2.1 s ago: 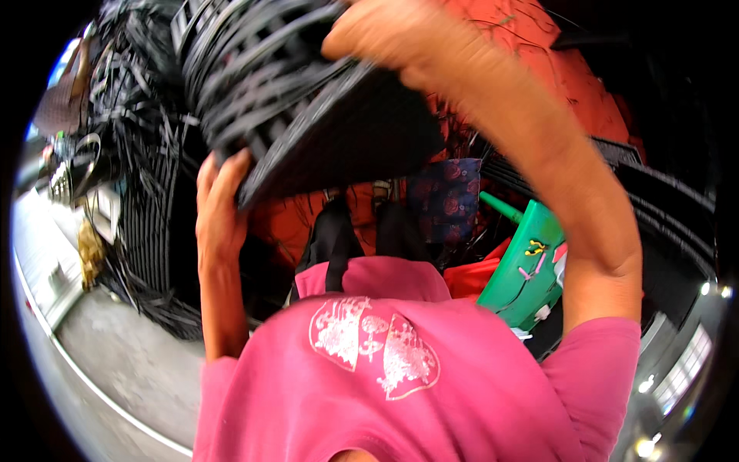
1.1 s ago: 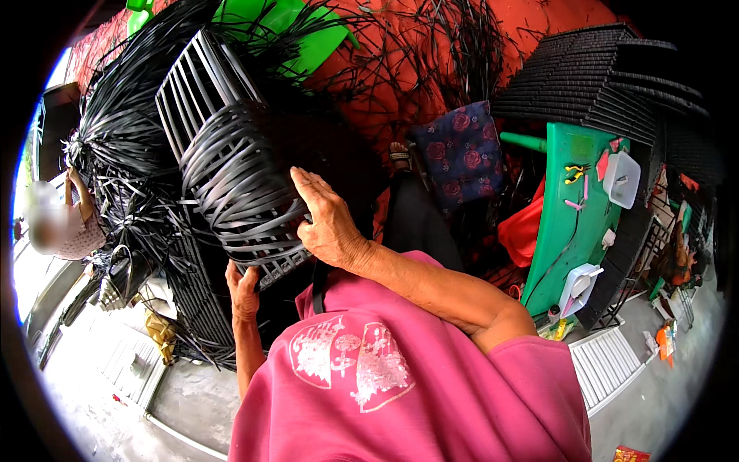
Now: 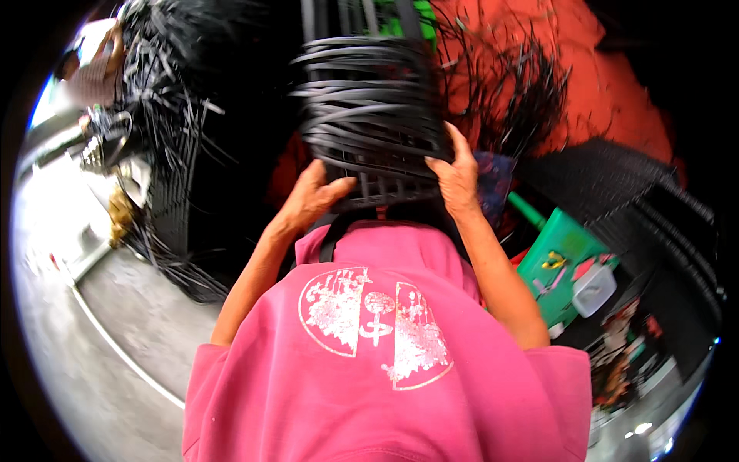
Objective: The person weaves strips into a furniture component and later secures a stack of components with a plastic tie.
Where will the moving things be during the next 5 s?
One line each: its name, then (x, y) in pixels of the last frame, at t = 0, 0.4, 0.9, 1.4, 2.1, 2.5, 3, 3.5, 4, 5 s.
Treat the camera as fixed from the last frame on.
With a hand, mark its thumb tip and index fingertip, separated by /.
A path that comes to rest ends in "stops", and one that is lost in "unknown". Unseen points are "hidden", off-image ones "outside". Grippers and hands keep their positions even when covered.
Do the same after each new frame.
black partly woven rattan furniture frame: (372, 121) (380, 112) (363, 92) (320, 56) (329, 54) stops
long black plastic weaving strip: hidden hidden hidden hidden (308, 72) (306, 14) (327, 185) (337, 222) (325, 207) (339, 207)
left hand: (348, 184)/(346, 168) (400, 198)/(356, 138) (368, 144)/(324, 100) (307, 119)/(287, 91) (274, 107)/(248, 82) (221, 82)/(226, 100) (320, 216)/(319, 206) (321, 226)/(318, 219) (308, 204)/(303, 202) (292, 213)/(292, 207)
right hand: (426, 158)/(441, 123) (468, 134)/(471, 102) (448, 77)/(445, 56) (404, 75)/(416, 52) (372, 69)/(371, 52) outside (340, 222)/(341, 174) (356, 235)/(355, 215) (352, 240)/(352, 225) (386, 213)/(388, 212)

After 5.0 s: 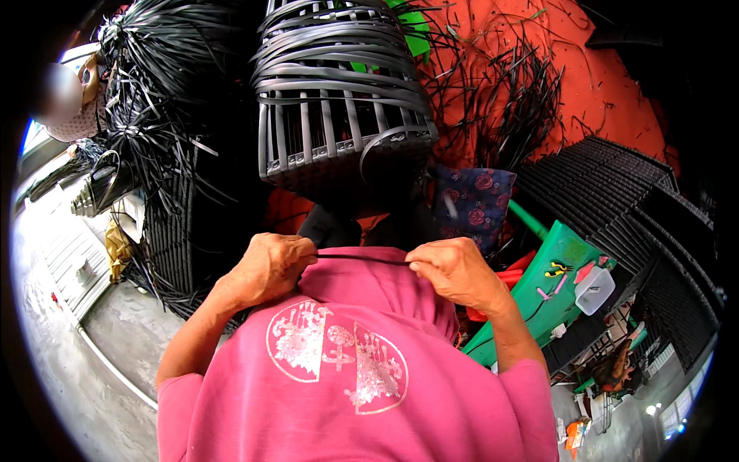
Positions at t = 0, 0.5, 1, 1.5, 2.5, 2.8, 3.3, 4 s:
black partly woven rattan furniture frame: (343, 106) (343, 106) (330, 100) (323, 111) (288, 109) (289, 110) (294, 105) (293, 105)
long black plastic weaving strip: (360, 259) (350, 264) (360, 144) (375, 192) (288, 120) (313, 114) (374, 119) (375, 124)
left hand: (311, 266)/(311, 260) (331, 268)/(326, 262) (310, 175)/(303, 138) (287, 222)/(254, 136) (210, 121)/(246, 87) (207, 123)/(247, 87) (207, 125)/(243, 89) (206, 126)/(237, 88)
right hand: (408, 265)/(409, 261) (369, 271)/(372, 267) (405, 154)/(405, 106) (395, 185)/(425, 128) (341, 99)/(331, 57) (315, 97)/(308, 86) (336, 76)/(344, 70) (336, 81)/(341, 75)

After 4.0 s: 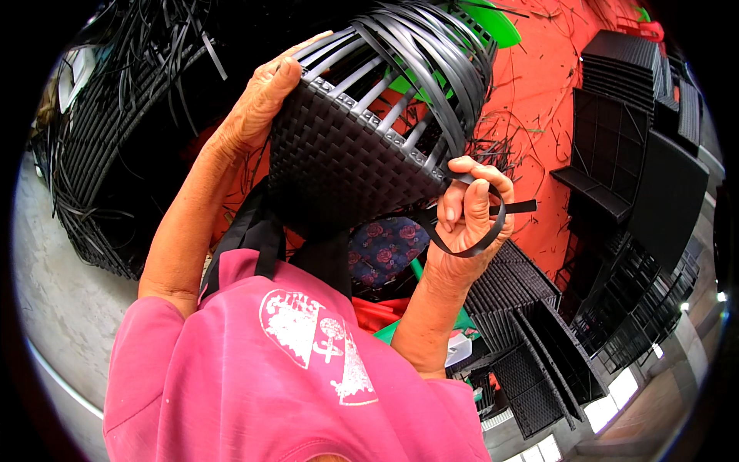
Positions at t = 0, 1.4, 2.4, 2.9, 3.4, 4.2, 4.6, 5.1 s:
long black plastic weaving strip: (483, 243) (455, 145) (509, 222) (480, 222) (465, 224) (410, 199) (415, 196) (407, 186)
left hand: (292, 63)/(326, 38) (301, 67)/(331, 39) (292, 62)/(327, 38) (305, 72)/(275, 39) (342, 135)/(359, 123) (358, 250)/(379, 231) (359, 247)/(388, 230) (355, 215)/(375, 200)
right hand: (480, 185)/(477, 172) (425, 155)/(437, 144) (479, 185)/(486, 169) (450, 195)/(460, 174) (429, 222)/(453, 184) (479, 235)/(478, 215) (466, 195)/(473, 177) (448, 167)/(444, 166)

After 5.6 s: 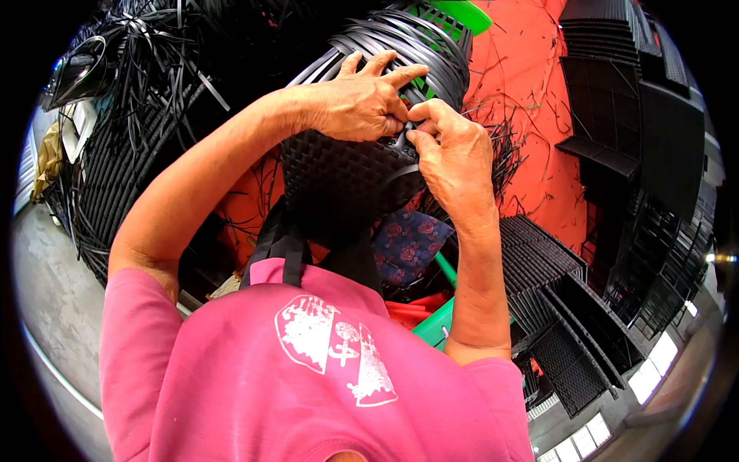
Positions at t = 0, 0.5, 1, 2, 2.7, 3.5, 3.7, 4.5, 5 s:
long black plastic weaving strip: (404, 136) (413, 108) (381, 112) (352, 92) (337, 14) (322, 87) (320, 89) (291, 49) (304, 36)
left hand: (390, 123)/(400, 116) (399, 93)/(390, 86) (339, 106)/(345, 103) (312, 85)/(333, 77) (327, 15)/(327, 15) (317, 86)/(321, 90) (316, 88)/(320, 89) (251, 29)/(256, 24) (272, 31)/(272, 12)
right hand: (413, 130)/(417, 121) (431, 110)/(430, 86) (406, 114)/(402, 113) (371, 94)/(370, 94) (345, 29)/(335, 25) (351, 99)/(350, 96) (338, 96)/(338, 94) (371, 61)/(371, 59) (342, 81)/(352, 82)

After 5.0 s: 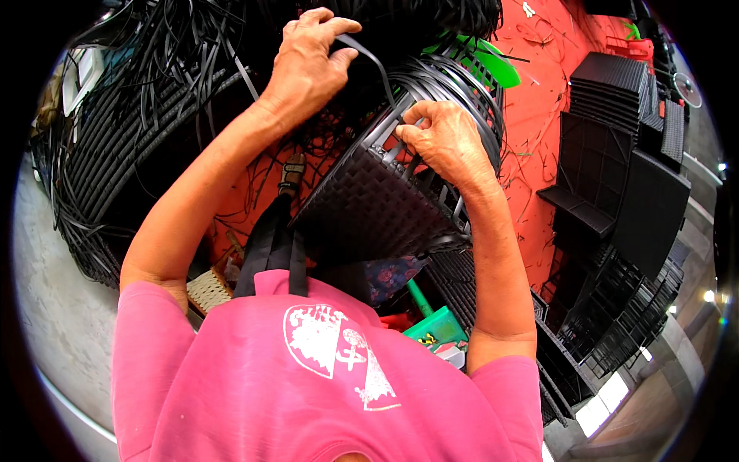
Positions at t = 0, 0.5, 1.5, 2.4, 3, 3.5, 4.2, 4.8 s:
long black plastic weaving strip: (379, 67) (417, 102) (512, 128) (381, 129) (326, 173) (377, 157) (292, 180) (439, 214)
left hand: (347, 48)/(354, 27) (360, 68)/(343, 30) (459, 209)/(466, 188) (388, 155)/(405, 139) (195, 186)/(193, 179) (363, 155)/(365, 156) (226, 191)/(219, 197) (408, 187)/(420, 178)
right hand: (402, 128)/(407, 128) (459, 112)/(459, 112) (501, 124)/(491, 119) (394, 127)/(395, 126) (434, 170)/(429, 139) (426, 203)/(436, 167) (476, 232)/(492, 213) (450, 248)/(459, 230)

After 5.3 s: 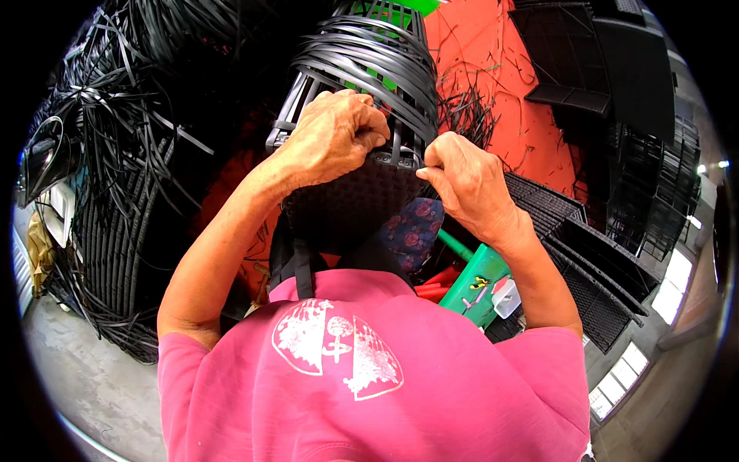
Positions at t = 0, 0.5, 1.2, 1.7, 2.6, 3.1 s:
black partly woven rattan furniture frame: (358, 133) (358, 135) (356, 139) (359, 136) (338, 161) (332, 149)
long black plastic weaving strip: (400, 159) (410, 150) (400, 136) (326, 128) (314, 155) (329, 121)
left hand: (370, 140)/(375, 136) (373, 136)/(372, 131) (371, 141)/(372, 133) (290, 90)/(295, 81) (299, 173)/(301, 158) (311, 121)/(318, 126)
right hand: (428, 176)/(429, 154) (437, 168)/(437, 153) (431, 146)/(424, 138) (422, 214)/(424, 203) (385, 157)/(399, 119) (384, 156)/(396, 122)

